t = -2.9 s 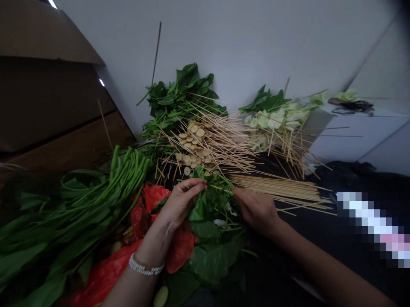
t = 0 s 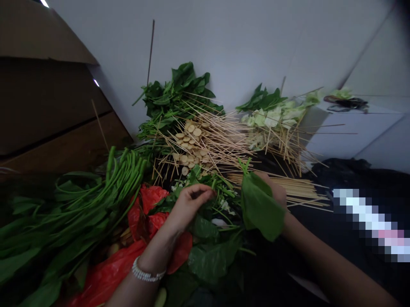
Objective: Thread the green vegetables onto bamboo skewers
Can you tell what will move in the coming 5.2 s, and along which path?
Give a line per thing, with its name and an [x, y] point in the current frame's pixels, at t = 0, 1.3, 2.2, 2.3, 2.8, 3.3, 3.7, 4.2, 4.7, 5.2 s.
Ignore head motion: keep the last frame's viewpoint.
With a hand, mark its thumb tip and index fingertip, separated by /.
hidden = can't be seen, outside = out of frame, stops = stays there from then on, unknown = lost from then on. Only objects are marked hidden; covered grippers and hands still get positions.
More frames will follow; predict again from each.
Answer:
bamboo skewer with green leaves: hidden [218, 200] [217, 203] [218, 202] [229, 193] [228, 193] [226, 193] [223, 193] [222, 192] [218, 200]
leafy green sprig: hidden hidden hidden hidden hidden hidden [197, 184] [197, 181] [204, 188] [202, 202]
left hand: [216, 194]/[216, 194] [207, 187]/[206, 182] [218, 194]/[217, 192] [212, 189]/[213, 187] [197, 182]/[200, 182] [186, 192]/[196, 173] [196, 185]/[199, 177] [193, 179]/[194, 176] [203, 185]/[206, 176] [207, 186]/[206, 182]

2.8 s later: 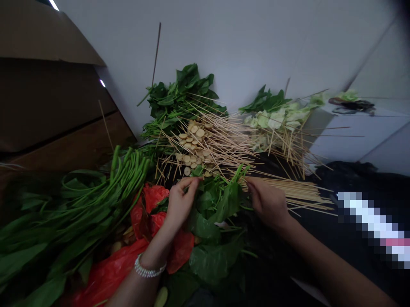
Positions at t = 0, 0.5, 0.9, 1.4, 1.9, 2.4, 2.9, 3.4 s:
bamboo skewer with green leaves: [231, 194] [230, 194] [228, 194] [226, 194] [224, 193] [220, 201] [217, 204] [217, 204]
leafy green sprig: hidden hidden [199, 184] [199, 181] [206, 189] [204, 202] [203, 204] [203, 206]
left hand: [200, 182]/[202, 182] [188, 192]/[198, 173] [198, 186]/[202, 178] [195, 179]/[196, 177] [205, 186]/[208, 176] [209, 186]/[209, 183] stops
right hand: [250, 186]/[243, 181] [249, 186]/[243, 181] [248, 187]/[241, 183] [246, 188]/[239, 185] [244, 189]/[238, 186] [241, 197]/[231, 194] [239, 199]/[229, 195] [239, 200]/[229, 196]

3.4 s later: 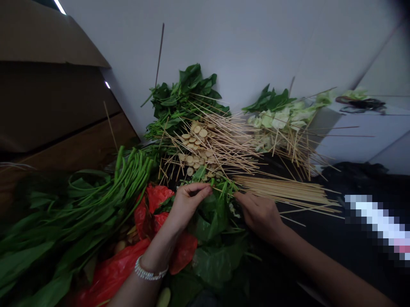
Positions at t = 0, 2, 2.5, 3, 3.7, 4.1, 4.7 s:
bamboo skewer with green leaves: [220, 205] hidden hidden [257, 194] [235, 208] [219, 204] [217, 205]
leafy green sprig: hidden hidden [197, 193] [206, 193] [203, 205] [202, 203] [208, 202]
left hand: [213, 189]/[212, 187] [213, 195]/[213, 190] [185, 188]/[196, 185] [208, 197]/[212, 193] [199, 184]/[203, 181] [203, 182]/[202, 178] [207, 185]/[209, 181]

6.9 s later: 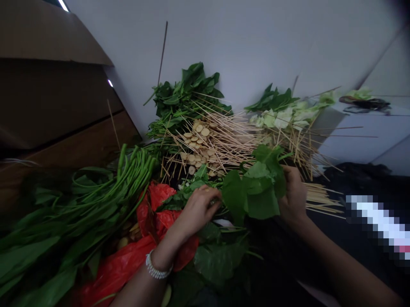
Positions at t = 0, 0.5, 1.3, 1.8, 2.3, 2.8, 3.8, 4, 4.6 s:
bamboo skewer with green leaves: [256, 183] [223, 204] [220, 203] [220, 203] [219, 204] [218, 204] [219, 204] [219, 204] [221, 199]
leafy green sprig: [219, 203] [202, 216] [204, 212] [204, 213] [205, 215] [205, 214] [205, 214] [205, 214] hidden
left hand: [218, 203]/[223, 202] [214, 189]/[215, 178] [214, 185]/[213, 182] [215, 187]/[214, 184] [218, 191]/[218, 190] [215, 186]/[216, 184] [214, 186]/[214, 185] [214, 187]/[215, 186] [208, 180]/[215, 187]
right hand: [277, 176]/[272, 170] [247, 197]/[235, 192] [246, 199]/[233, 192] [245, 200]/[233, 193] [244, 201]/[231, 195] [243, 200]/[233, 194] [244, 200]/[234, 194] [244, 200]/[233, 195] [248, 196]/[238, 189]

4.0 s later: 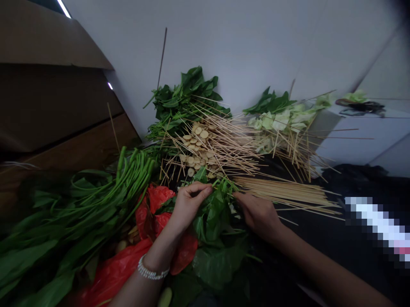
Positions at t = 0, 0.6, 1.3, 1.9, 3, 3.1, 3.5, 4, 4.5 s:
bamboo skewer with green leaves: [218, 206] [220, 202] [247, 174] [245, 176] [249, 170] [251, 169] [253, 168] [249, 170] [248, 172]
narrow-leaved green sprig: hidden hidden hidden hidden hidden hidden [207, 198] [201, 193] [202, 189]
left hand: [213, 189]/[214, 188] [207, 182]/[214, 189] [227, 216]/[225, 217] [231, 225]/[231, 227] [219, 202]/[221, 203] [213, 193]/[215, 193] [209, 199]/[210, 191] [203, 184]/[200, 179] [198, 192]/[204, 179]
right hand: [243, 202]/[232, 197] [246, 198]/[236, 191] [270, 180]/[267, 175] [268, 180]/[265, 175] [270, 181]/[267, 176] [272, 180]/[269, 174] [274, 178]/[272, 173] [271, 179]/[269, 174] [270, 180]/[267, 174]

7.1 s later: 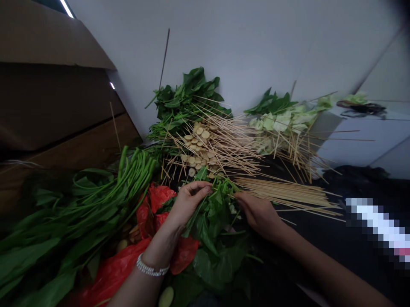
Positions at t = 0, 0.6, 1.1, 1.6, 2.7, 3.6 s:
bamboo skewer with green leaves: [218, 206] [217, 207] [216, 207] [219, 208] [316, 20] [278, 102]
left hand: [214, 188]/[212, 186] [214, 190]/[212, 188] [214, 191]/[214, 190] [221, 198]/[220, 183] [199, 180]/[189, 160] [209, 183]/[204, 169]
right hand: [241, 203]/[232, 201] [240, 203]/[231, 201] [240, 204]/[230, 201] [241, 203]/[231, 200] [324, 103]/[313, 102] [266, 150]/[261, 150]

